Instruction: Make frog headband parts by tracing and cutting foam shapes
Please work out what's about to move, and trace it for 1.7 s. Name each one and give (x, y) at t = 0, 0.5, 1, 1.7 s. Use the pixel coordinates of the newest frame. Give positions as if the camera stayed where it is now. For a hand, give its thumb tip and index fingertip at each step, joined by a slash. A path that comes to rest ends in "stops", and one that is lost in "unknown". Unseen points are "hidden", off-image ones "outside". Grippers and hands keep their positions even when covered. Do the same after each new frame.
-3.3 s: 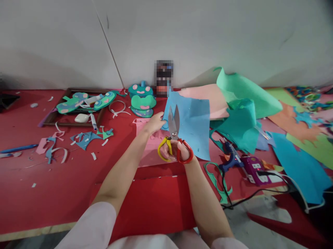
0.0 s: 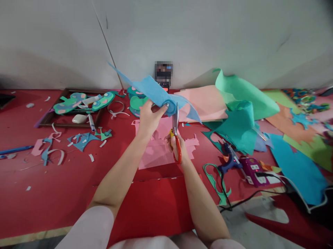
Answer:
light blue foam sheet: (162, 97) (165, 99) (166, 99) (171, 104)
left hand: (169, 104)/(164, 102) (173, 108)/(168, 105) (174, 108)/(169, 106) (176, 109)/(172, 109)

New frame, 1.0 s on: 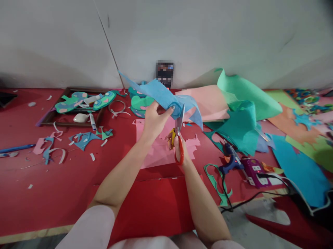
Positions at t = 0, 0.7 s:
light blue foam sheet: (168, 99) (172, 104)

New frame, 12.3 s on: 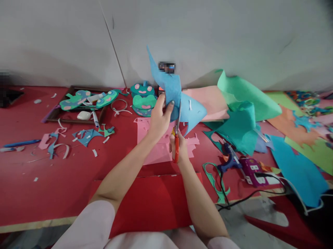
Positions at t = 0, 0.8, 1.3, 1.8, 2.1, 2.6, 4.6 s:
scissors with red and yellow handles: (176, 131) (167, 130) (165, 131) (167, 129) (169, 129) (168, 129) (171, 129)
light blue foam sheet: (180, 100) (182, 112) (180, 120) stops
left hand: (176, 101)/(175, 96) (169, 97)/(175, 95) (161, 104)/(161, 102) (163, 104)/(161, 108) (164, 104)/(161, 108) (163, 100)/(162, 105) (166, 106)/(165, 109)
right hand: (168, 135)/(170, 139) (168, 125)/(158, 140) (162, 127)/(157, 137) (164, 129)/(160, 137) (167, 127)/(160, 136) (167, 128)/(161, 138) (168, 129)/(166, 138)

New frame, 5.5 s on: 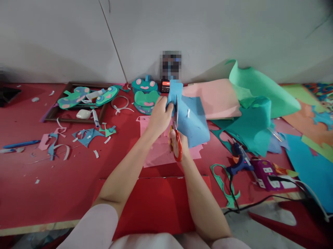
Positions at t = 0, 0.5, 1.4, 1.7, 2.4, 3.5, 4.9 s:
scissors with red and yellow handles: (175, 128) (177, 128) (176, 145) (192, 147) (185, 134) (181, 137) (173, 130)
light blue foam sheet: (189, 118) (190, 117) hidden hidden (176, 132) (176, 132) (177, 128)
right hand: (170, 130)/(171, 139) (172, 128)/(171, 139) (193, 145)/(173, 168) (213, 144)/(186, 174) (190, 126)/(182, 146) (184, 130)/(180, 150) (179, 127)/(168, 143)

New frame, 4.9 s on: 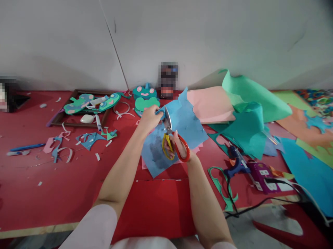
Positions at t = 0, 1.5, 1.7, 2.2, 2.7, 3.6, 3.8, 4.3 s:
scissors with red and yellow handles: (171, 133) (175, 133) (175, 133) (175, 133) (177, 130) (181, 130) stops
light blue foam sheet: (175, 131) (176, 128) (176, 128) (177, 128) (182, 126) (184, 127) stops
left hand: (162, 113)/(161, 114) (165, 112)/(165, 113) (165, 113)/(165, 113) (164, 113)/(164, 114) (175, 110)/(172, 111) stops
right hand: (176, 130)/(167, 146) (178, 130)/(172, 144) (176, 132)/(172, 144) (174, 134)/(173, 144) (176, 130)/(173, 141) (180, 132)/(174, 137) (179, 133)/(175, 138) (179, 133)/(177, 140)

